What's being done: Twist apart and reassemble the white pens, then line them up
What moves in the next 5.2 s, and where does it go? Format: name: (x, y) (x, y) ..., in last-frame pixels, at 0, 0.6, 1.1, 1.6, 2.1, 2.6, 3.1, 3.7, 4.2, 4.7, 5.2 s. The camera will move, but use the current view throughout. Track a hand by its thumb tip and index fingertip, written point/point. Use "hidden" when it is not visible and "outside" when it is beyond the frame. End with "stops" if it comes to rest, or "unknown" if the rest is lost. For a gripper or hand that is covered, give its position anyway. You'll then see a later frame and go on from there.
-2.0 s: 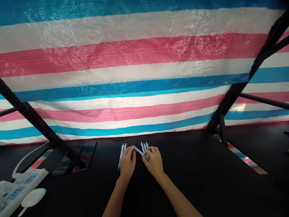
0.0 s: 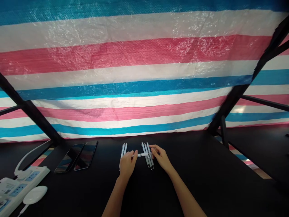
left hand: (136, 151)/(133, 161) (135, 151)/(132, 160) (135, 151)/(132, 161) (134, 150)/(131, 161) (135, 151)/(131, 161) (133, 150)/(130, 161) (129, 151)/(126, 160) (128, 150)/(125, 159) (131, 150)/(127, 159) (134, 151)/(130, 160) (134, 150)/(130, 160)
right hand: (151, 148)/(148, 148) (148, 150)/(146, 149) (149, 149)/(146, 149) (147, 154)/(146, 149) (147, 155)/(146, 151) (150, 152)/(149, 152) (154, 152)/(152, 151) (154, 152)/(152, 152) (151, 153)/(150, 146) (148, 155)/(146, 149) (148, 155)/(146, 151)

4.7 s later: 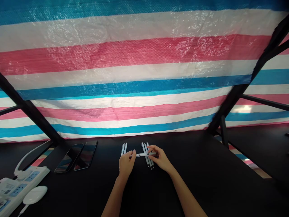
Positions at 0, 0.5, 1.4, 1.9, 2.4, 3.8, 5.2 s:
white retractable pen: (144, 154) (144, 154) (144, 156) (143, 153) (143, 153) (139, 153) (128, 160)
left hand: (134, 151)/(130, 160) (134, 150)/(130, 160) (135, 151)/(131, 161) (133, 150)/(128, 160) (133, 150)/(129, 160) (132, 147)/(128, 141) (119, 145)/(123, 159)
right hand: (148, 155)/(146, 149) (148, 155)/(146, 151) (148, 151)/(145, 152) (150, 153)/(149, 147) (149, 153)/(150, 153) (147, 151)/(153, 163) (154, 144)/(153, 156)

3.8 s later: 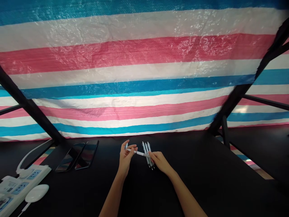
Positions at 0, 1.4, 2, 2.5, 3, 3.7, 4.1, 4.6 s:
white retractable pen: (140, 153) (129, 160) (131, 162) (132, 164) (133, 161) (128, 152) (129, 153) (127, 152)
left hand: (133, 147)/(129, 140) (120, 145)/(124, 158) (127, 144)/(126, 158) (129, 145)/(127, 158) (130, 146)/(131, 153) (129, 151)/(130, 149) (129, 152)/(129, 147) (127, 151)/(129, 148)
right hand: (148, 151)/(154, 163) (155, 144)/(154, 156) (160, 142)/(163, 151) stops

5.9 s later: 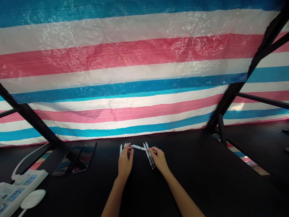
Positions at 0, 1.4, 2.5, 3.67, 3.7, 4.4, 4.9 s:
white retractable pen: (142, 149) (142, 151) (142, 150) (142, 149) (142, 149) (140, 152) (134, 150)
left hand: (132, 150)/(131, 143) (135, 151)/(134, 153) (132, 150)/(134, 153) (131, 149)/(133, 149) (131, 149)/(133, 149) (125, 147)/(126, 157) (117, 147)/(119, 156)

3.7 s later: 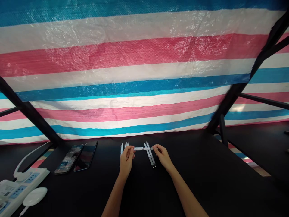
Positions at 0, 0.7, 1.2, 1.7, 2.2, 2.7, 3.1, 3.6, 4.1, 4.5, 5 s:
white retractable pen: (144, 149) (141, 151) (135, 149) (137, 150) (139, 150) (139, 150) (142, 151) stops
left hand: (132, 148)/(134, 148) (126, 146)/(127, 156) (119, 146)/(120, 156) (120, 145)/(122, 156) (122, 145)/(124, 156) (123, 146)/(125, 156) (127, 146)/(128, 157) (129, 146)/(130, 156) (132, 148)/(133, 148) (132, 148)/(132, 147) (132, 148)/(129, 146)
right hand: (153, 146)/(152, 151) (149, 151)/(148, 150) (154, 148)/(152, 148) (153, 149)/(152, 148) (153, 149)/(151, 148) (151, 150)/(150, 149) (148, 152)/(146, 151) (148, 150)/(146, 150) (152, 146)/(148, 148) stops

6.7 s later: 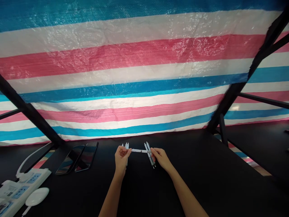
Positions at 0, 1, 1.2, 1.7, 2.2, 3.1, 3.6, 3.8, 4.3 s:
white retractable pen: (141, 151) (129, 159) (129, 160) (134, 164) (133, 166) (134, 168) (132, 158) (134, 155) (128, 153)
left hand: (132, 149)/(125, 152) (121, 146)/(126, 159) (123, 145)/(125, 160) (130, 146)/(130, 163) (130, 146)/(129, 160) (132, 148)/(129, 161) (133, 148)/(132, 144) (135, 150)/(133, 146) (129, 151)/(129, 150)
right hand: (151, 147)/(152, 158) (150, 147)/(150, 155) (151, 146)/(151, 154) stops

